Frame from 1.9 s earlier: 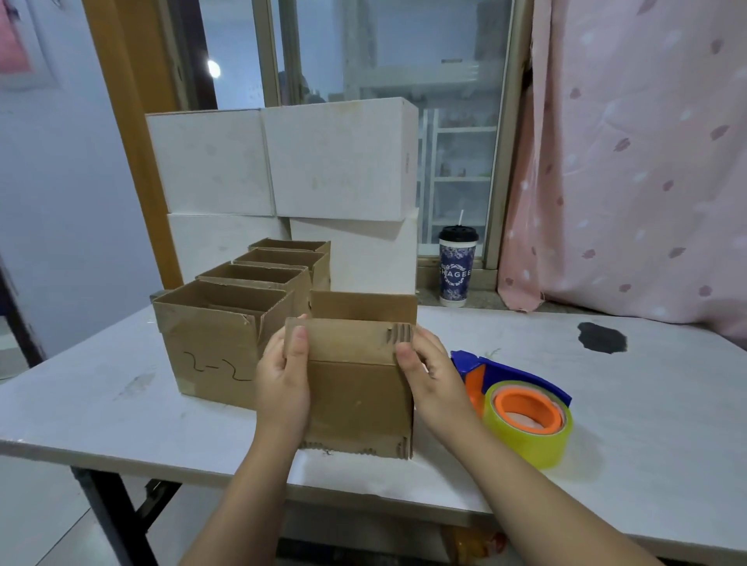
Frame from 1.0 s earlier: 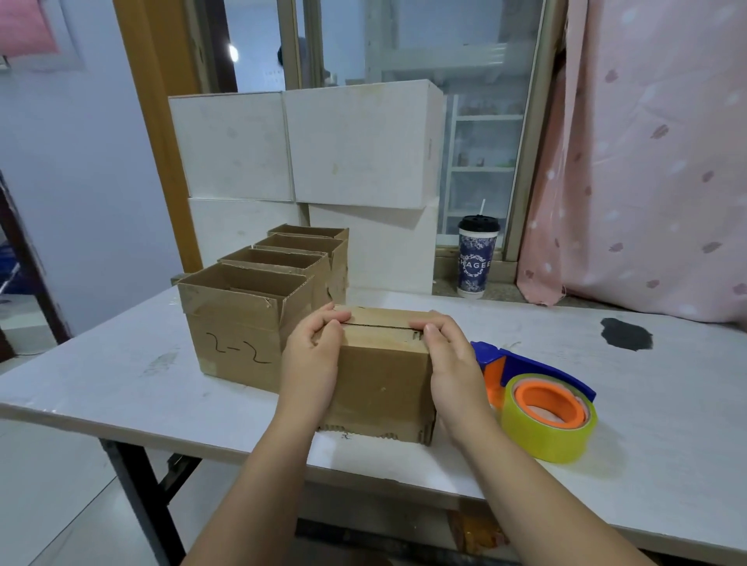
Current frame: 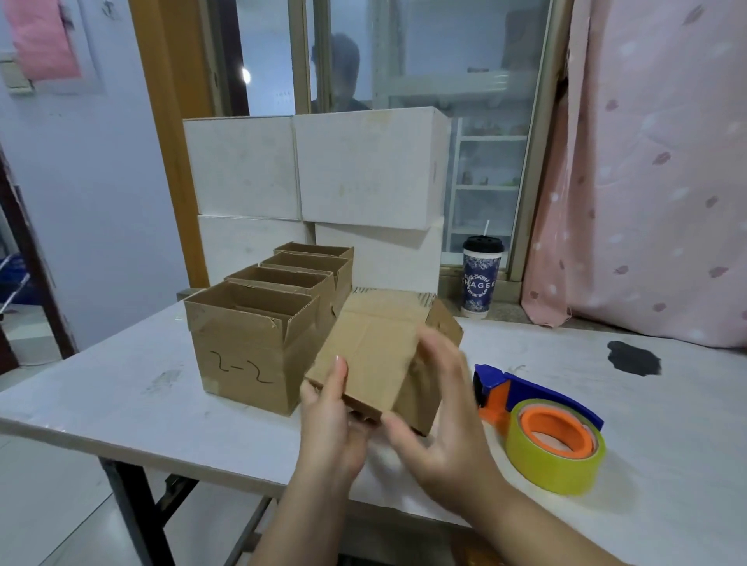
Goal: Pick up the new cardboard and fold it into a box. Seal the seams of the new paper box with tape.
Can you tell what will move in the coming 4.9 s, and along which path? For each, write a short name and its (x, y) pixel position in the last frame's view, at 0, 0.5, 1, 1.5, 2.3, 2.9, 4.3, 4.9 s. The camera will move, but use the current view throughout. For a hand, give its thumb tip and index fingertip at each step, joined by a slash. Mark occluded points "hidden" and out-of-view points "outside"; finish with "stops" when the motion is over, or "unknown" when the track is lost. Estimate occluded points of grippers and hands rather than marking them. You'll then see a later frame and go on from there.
small brown cardboard box: (383, 356) (392, 392) (380, 410) (385, 410) (391, 412) (391, 413) (449, 411) (445, 407)
blue and orange tape dispenser with tape roll: (544, 427) (544, 427) (544, 427) (544, 427) (541, 424) (545, 389) (491, 319) (474, 319)
left hand: (341, 358)/(338, 358) (328, 386)/(351, 378) (340, 359)/(351, 346) (351, 375)/(342, 338) (416, 392)/(408, 367) (416, 390)/(404, 379) (434, 295)/(459, 342) (422, 331)/(430, 345)
right hand: (381, 409)/(407, 329) (387, 409)/(409, 371) (383, 442)/(392, 365) (423, 376)/(438, 341) (536, 421)/(523, 390) (531, 399)/(526, 403) (501, 301)/(496, 263) (482, 306)/(478, 264)

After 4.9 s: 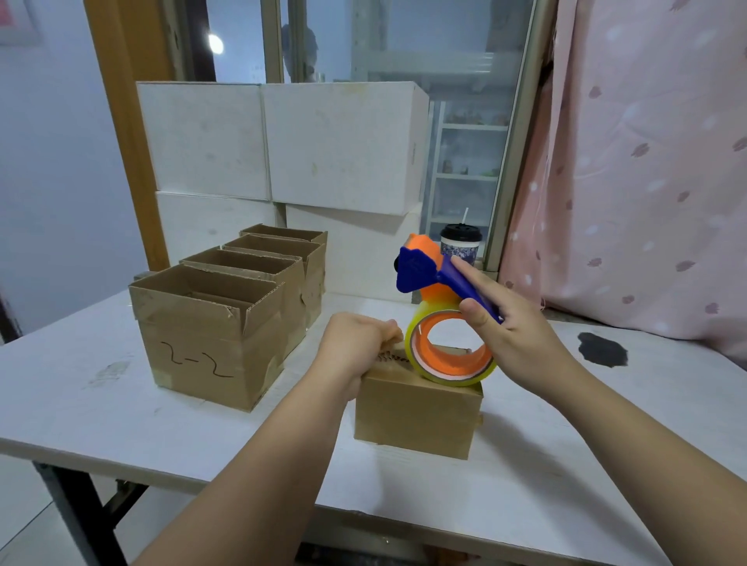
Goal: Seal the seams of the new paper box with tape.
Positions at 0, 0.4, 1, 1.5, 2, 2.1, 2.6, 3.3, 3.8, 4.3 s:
blue and orange tape dispenser with tape roll: (448, 313) (435, 309) (416, 305) (407, 305) (409, 306) (409, 306) (407, 306) (407, 307) (409, 306) (435, 312)
left hand: (395, 322)/(403, 337) (374, 317)/(393, 334) (359, 323)/(366, 351) (348, 329)/(356, 344) (347, 331)/(357, 358) (350, 335)/(353, 369) (357, 338)/(354, 368) (385, 356)/(364, 332) (404, 373)/(376, 331) (405, 374)/(388, 329)
right hand: (458, 297)/(454, 252) (465, 307)/(460, 255) (433, 306)/(447, 250) (418, 306)/(428, 248) (434, 314)/(444, 250) (438, 312)/(447, 251) (418, 315)/(442, 258) (415, 312)/(442, 257) (414, 313)/(434, 251) (425, 315)/(412, 249)

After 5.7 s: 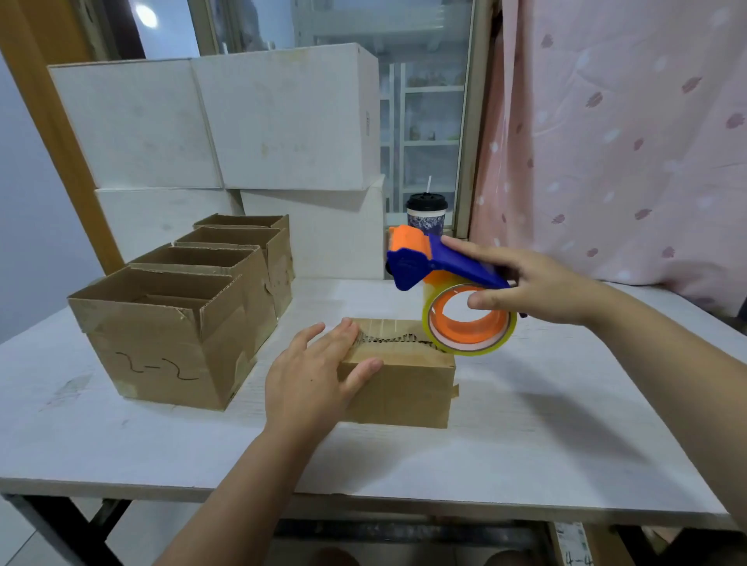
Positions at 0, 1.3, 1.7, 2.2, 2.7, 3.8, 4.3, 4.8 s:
small brown cardboard box: (391, 373) (397, 373) (354, 361) (356, 362) (347, 358) (336, 356) (341, 353) (342, 351)
blue and orange tape dispenser with tape roll: (458, 289) (491, 345) (457, 344) (473, 357) (490, 356) (495, 351) (496, 354) (514, 412)
left hand: (376, 354)/(358, 315) (391, 359)/(371, 323) (435, 352)/(416, 309) (425, 350)/(417, 309) (407, 349)/(404, 314) (415, 371)/(413, 323) (429, 376)/(417, 328) (423, 386)/(419, 356)
right hand: (458, 298)/(439, 228) (495, 357)/(492, 298) (463, 355)/(461, 293) (484, 373)/(476, 310) (491, 371)/(488, 305) (456, 350)/(434, 320) (456, 347)/(448, 341) (500, 380)/(507, 402)

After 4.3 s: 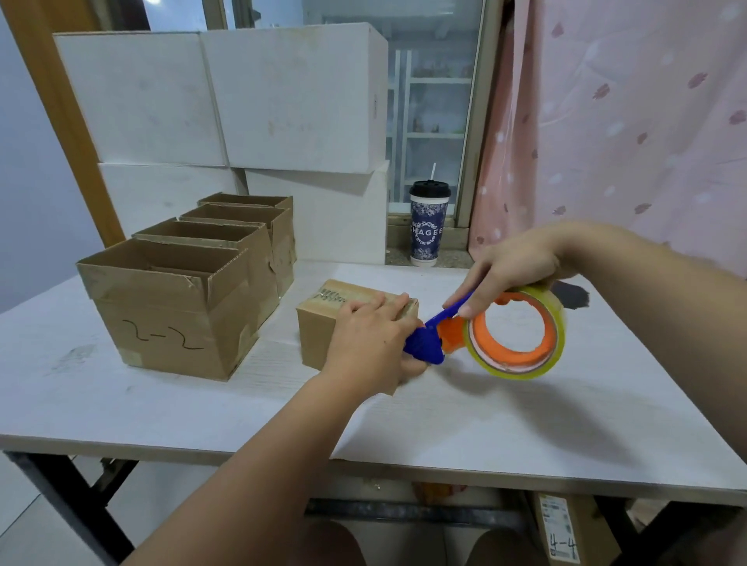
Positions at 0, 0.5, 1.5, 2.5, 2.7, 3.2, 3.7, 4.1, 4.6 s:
small brown cardboard box: (344, 327) (346, 323) (348, 325) (373, 317) (370, 323) (350, 323) stops
blue and orange tape dispenser with tape roll: (496, 330) (510, 387) (482, 350) (438, 258) (408, 263) (394, 271) (384, 265) (383, 261) (380, 257)
left hand: (429, 354)/(418, 308) (423, 362)/(420, 334) (411, 327)/(421, 319) (357, 315)/(392, 310) (376, 286)/(388, 280) (346, 259)/(358, 279) (342, 267)/(346, 275) (318, 268)/(340, 283) (317, 297)/(346, 313)
right hand: (458, 321)/(449, 319) (498, 356)/(504, 379) (479, 322)/(473, 342) (442, 219)/(432, 219) (402, 238)/(400, 211) (383, 263)/(370, 227) (382, 256)/(372, 220) (392, 263)/(385, 215) (385, 250)/(391, 205)

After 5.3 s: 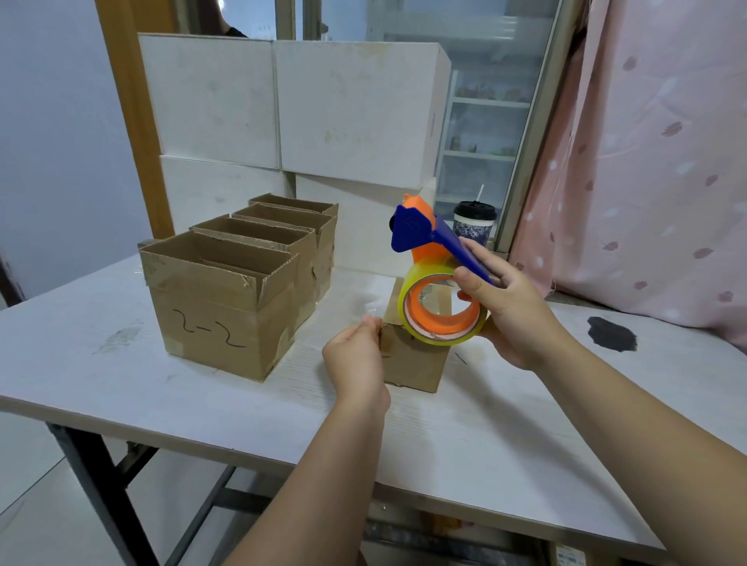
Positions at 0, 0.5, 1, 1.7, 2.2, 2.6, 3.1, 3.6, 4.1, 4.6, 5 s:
small brown cardboard box: (412, 347) (412, 347) (412, 347) (426, 345) (426, 342) (428, 342) (439, 332) (448, 325) (452, 328) (449, 323) (447, 321)
blue and orange tape dispenser with tape roll: (439, 275) (446, 278) (454, 276) (446, 276) (449, 275) (454, 287) (497, 309) (503, 305) (496, 308) (496, 311) (489, 315)
left hand: (373, 320)/(393, 325) (384, 324)/(389, 339) (379, 326)/(383, 327) (392, 311)/(389, 302) (400, 320)/(400, 295) (402, 325)/(400, 314) (406, 330)/(402, 316) (435, 336)/(423, 314) (437, 329)/(429, 311) (412, 365)/(430, 327) (406, 371)/(427, 329)
right hand: (457, 274)/(459, 237) (456, 295)/(461, 242) (464, 295)/(469, 242) (471, 278)/(476, 236) (466, 275)/(470, 235) (458, 284)/(448, 231) (498, 306)/(482, 257) (521, 281)/(503, 257) (498, 298)/(491, 270) (494, 304)/(486, 255) (488, 317)/(486, 262)

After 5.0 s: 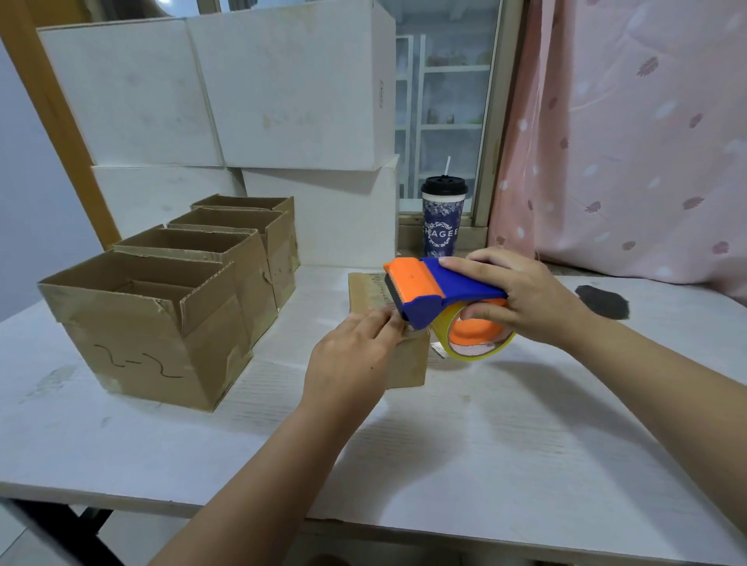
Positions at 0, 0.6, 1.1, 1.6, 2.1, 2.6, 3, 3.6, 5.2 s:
small brown cardboard box: (389, 330) (376, 318) (361, 324) (361, 328) (359, 327) (358, 327) (361, 317) (366, 316) (372, 323)
blue and orange tape dispenser with tape roll: (456, 307) (450, 320) (438, 333) (461, 338) (486, 355) (486, 370) (479, 340) (483, 374) (484, 390)
left hand: (373, 378)/(391, 329) (393, 347)/(397, 296) (392, 343)/(378, 335) (387, 336)/(382, 322) (375, 334)/(370, 319) (370, 329)/(370, 315) (409, 368)/(405, 302) (418, 391)/(406, 350) (396, 328)/(400, 344)
right hand: (455, 309)/(446, 247) (446, 323)/(455, 272) (437, 342)/(445, 276) (454, 349)/(446, 282) (483, 373)/(471, 307) (468, 367)/(439, 314) (439, 333)/(410, 310) (464, 366)/(454, 363) (472, 334)/(453, 377)

